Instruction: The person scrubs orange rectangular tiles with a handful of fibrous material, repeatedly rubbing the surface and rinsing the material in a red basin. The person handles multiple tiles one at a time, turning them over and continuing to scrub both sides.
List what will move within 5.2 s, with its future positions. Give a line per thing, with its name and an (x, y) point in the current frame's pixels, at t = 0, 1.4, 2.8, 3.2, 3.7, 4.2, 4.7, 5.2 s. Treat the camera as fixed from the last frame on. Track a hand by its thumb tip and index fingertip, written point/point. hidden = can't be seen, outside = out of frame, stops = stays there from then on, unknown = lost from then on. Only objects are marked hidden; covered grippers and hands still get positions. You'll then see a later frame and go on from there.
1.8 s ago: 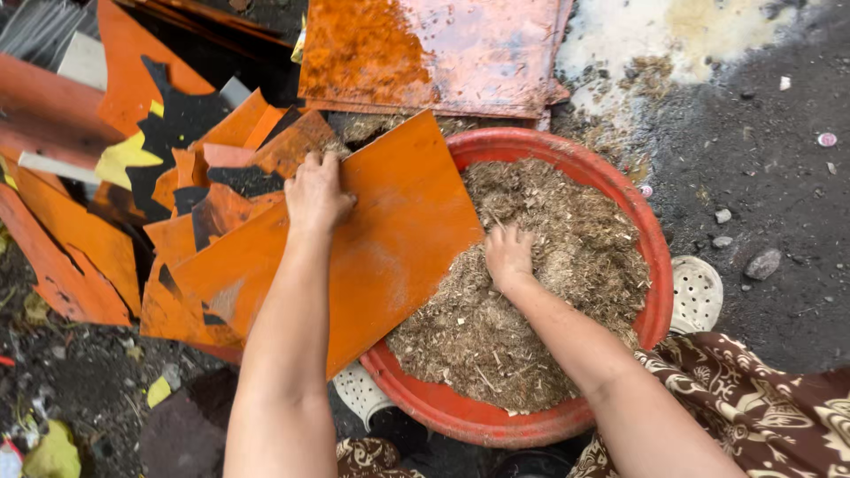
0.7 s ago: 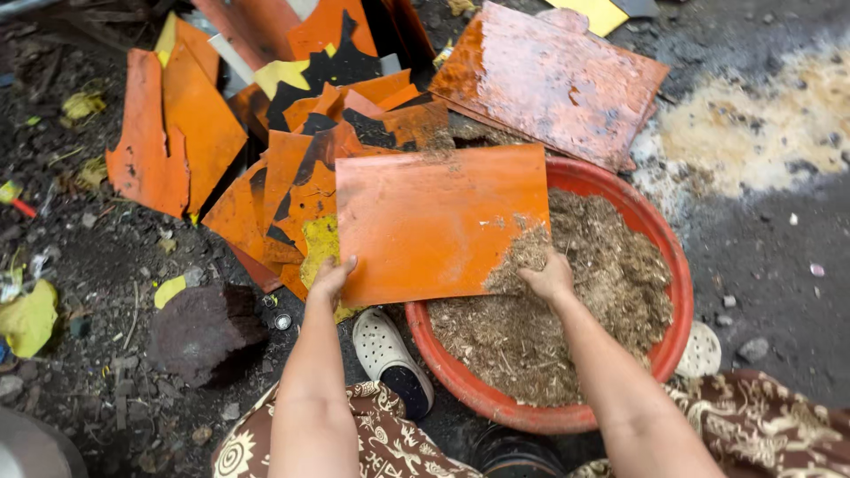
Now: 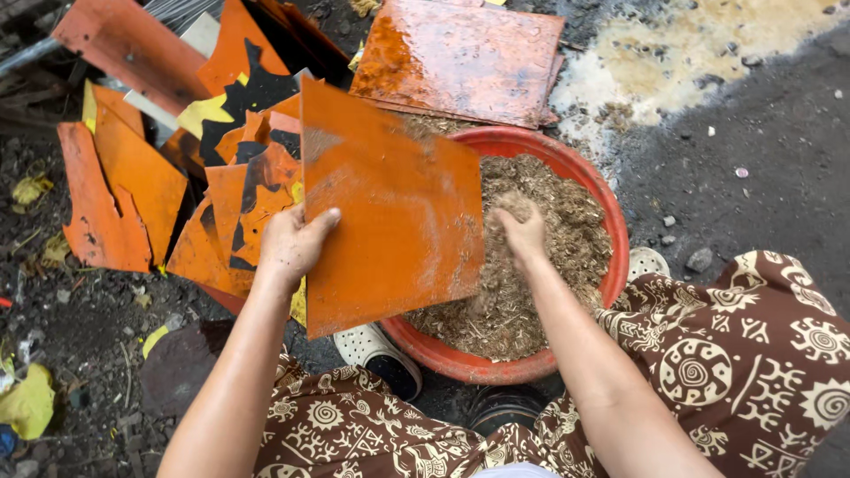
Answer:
smooth orange rectangular tile: (385, 212) (370, 191) (385, 220) (385, 211) (388, 197) (391, 193) (393, 194) (391, 205)
handful of brown fibrous sawdust: (510, 210) (460, 207) (462, 220) (400, 185) (427, 157) (454, 160) (480, 177) hidden
left hand: (334, 219)/(336, 211) (333, 215)/(313, 189) (341, 240)/(327, 203) (342, 236)/(323, 190) (347, 226)/(328, 182) (351, 218)/(331, 177) (351, 223)/(333, 183) (354, 221)/(340, 185)
right hand: (494, 213)/(509, 202) (456, 205)/(461, 198) (487, 197)/(463, 200) (410, 204)/(409, 183) (426, 168)/(426, 147) (445, 155)/(445, 143) (469, 175)/(475, 165) (403, 212)/(412, 190)

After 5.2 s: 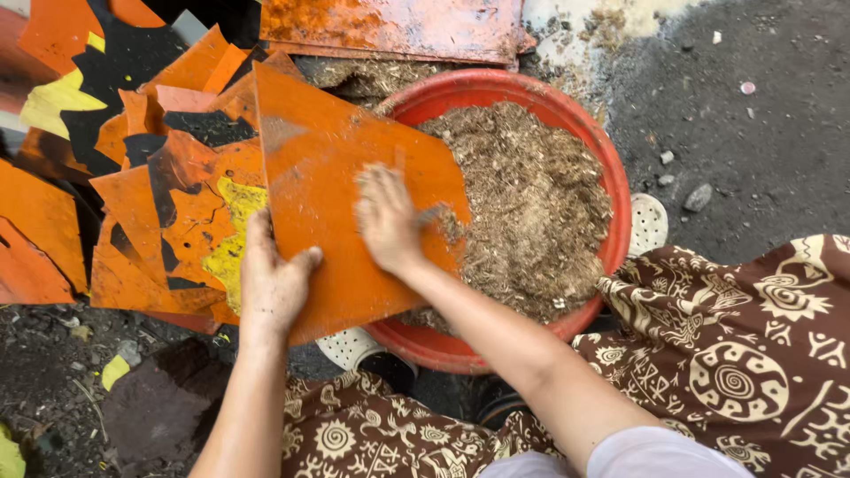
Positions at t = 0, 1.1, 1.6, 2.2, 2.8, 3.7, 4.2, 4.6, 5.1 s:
smooth orange rectangular tile: (356, 210) (349, 195) (335, 210) (348, 293) (236, 298) outside outside hidden hidden
left hand: (317, 252)/(289, 207) (305, 251)/(274, 205) (304, 254)/(273, 214) (301, 291)/(299, 266) (199, 309)/(191, 279) (216, 266)/(206, 248) (273, 273)/(253, 240) (293, 248)/(277, 227) (310, 254)/(290, 220)
right hand: (372, 213)/(376, 184) (322, 187)/(316, 154) (388, 207)/(393, 182) (468, 281)/(472, 254) (462, 270)/(443, 275) outside (479, 103)/(478, 97) (507, 64)/(516, 55) (501, 70)/(509, 71)

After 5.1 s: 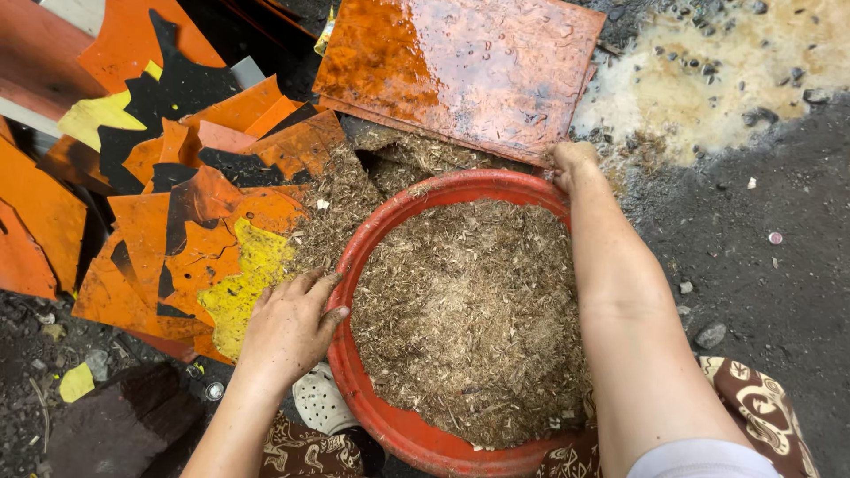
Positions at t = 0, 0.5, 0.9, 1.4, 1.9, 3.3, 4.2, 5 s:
wet stained orange rectangular tile: (460, 69) (460, 69) (460, 69) (460, 46) (490, 83) (338, 290) (362, 310) (369, 309)
handful of brown fibrous sawdust: hidden hidden hidden hidden hidden hidden (532, 340) (360, 321)
left hand: (345, 309)/(332, 270) (356, 312)/(347, 267) (371, 295)/(359, 259) (375, 295)/(365, 255) (367, 300)/(352, 257) (251, 403)/(240, 386) (285, 420)/(279, 357) (294, 386)/(283, 354)
right hand: (548, 147)/(555, 149) (550, 135)/(558, 142) (553, 137)/(555, 141) (553, 107)/(548, 116) (558, 157)/(557, 140) (495, 368)/(503, 307) (522, 355)/(533, 317) (380, 341)/(369, 311)

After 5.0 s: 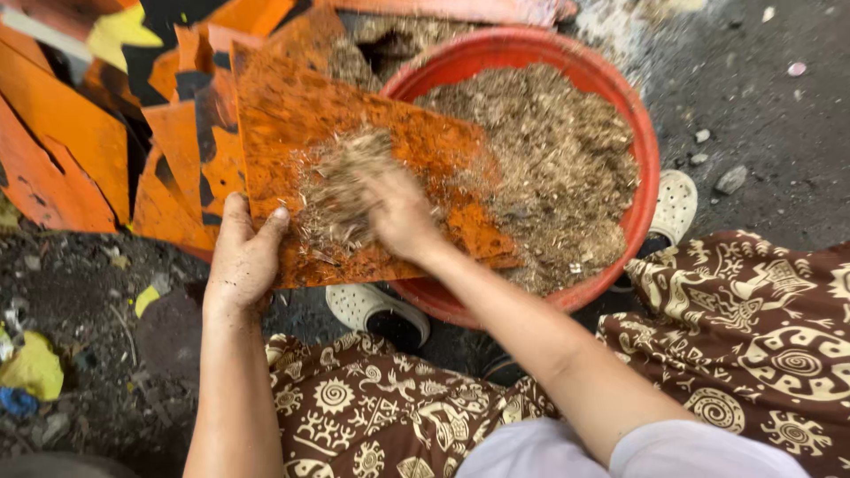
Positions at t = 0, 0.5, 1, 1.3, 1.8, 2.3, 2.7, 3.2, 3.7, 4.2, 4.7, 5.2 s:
wet stained orange rectangular tile: (359, 179) (355, 178) (350, 177) (350, 184) (349, 156) (357, 171) (351, 191) (350, 195) (326, 173) (328, 157) (336, 164) (337, 152)
handful of brown fibrous sawdust: (348, 183) (370, 172) (371, 188) (464, 169) (462, 136) (321, 167) (469, 210) (518, 221) (565, 232) (386, 193) (416, 187) (429, 182)
left hand: (283, 215)/(273, 195) (299, 234)/(268, 199) (302, 246)/(273, 208) (290, 237)/(264, 197) (287, 219)/(261, 187) (281, 200)/(272, 178) (283, 221)/(274, 198) (276, 220)/(271, 202) (262, 222)/(246, 194) (281, 202)/(258, 175) (303, 229)/(254, 174) (301, 224)/(255, 169)
right hand: (368, 201)/(356, 176) (366, 190)/(370, 163) (375, 222)/(377, 194) (453, 160)/(456, 151) (451, 131)/(447, 124) (321, 200)/(316, 166) (455, 206)/(464, 199) (492, 224)/(494, 196) (543, 248)/(576, 208) (378, 210)/(392, 167) (409, 181)/(412, 161) (415, 181)/(426, 156)

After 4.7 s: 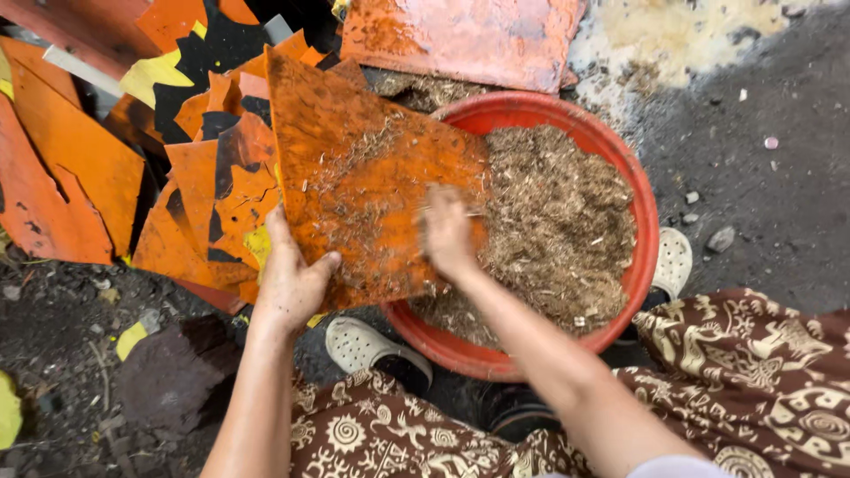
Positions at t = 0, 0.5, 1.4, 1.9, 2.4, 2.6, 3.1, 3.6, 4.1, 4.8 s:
wet stained orange rectangular tile: (375, 189) (374, 177) (370, 182) (379, 185) (368, 191) (372, 202) (378, 206) (384, 199) (391, 212) (391, 205)
handful of brown fibrous sawdust: (438, 212) (447, 207) (471, 213) (462, 237) (470, 241) hidden hidden hidden (523, 190) (549, 186)
left hand: (337, 252)/(291, 195) (336, 247)/(292, 189) (323, 249)/(274, 200) (331, 249)/(277, 200) (316, 256)/(274, 207) (312, 266)/(266, 230) (406, 277)/(346, 224) (428, 280)/(381, 222) (429, 285)/(389, 223) (430, 288)/(390, 223)
right hand: (433, 207)/(435, 187) (435, 205)/(445, 181) (455, 213)/(461, 188) (448, 253)/(455, 220) (453, 243)/(460, 219) (480, 239)/(499, 217) (472, 263)/(482, 230) (387, 184)/(387, 157) (513, 196)/(510, 176) (537, 202)/(555, 176)

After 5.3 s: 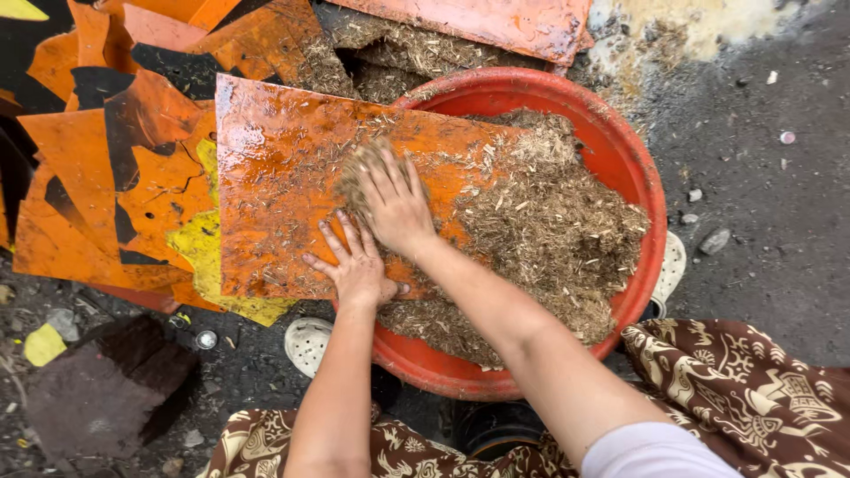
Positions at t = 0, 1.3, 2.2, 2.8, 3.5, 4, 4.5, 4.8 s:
handful of brown fibrous sawdust: (369, 170) (447, 199) (508, 191) (556, 152) (483, 209) (438, 245) (375, 260) (337, 225)
left hand: (407, 292)/(356, 220) (406, 286)/(358, 220) (400, 291)/(363, 221) (399, 290)/(369, 221) (437, 265)/(412, 222) (436, 276)/(439, 246) (448, 271)/(422, 230) (401, 246)/(362, 190)
right hand: (365, 207)/(362, 165) (415, 229)/(428, 183) (482, 207)/(498, 176) (517, 164)/(551, 136) (499, 287)/(502, 232) (498, 273)/(488, 231) stops

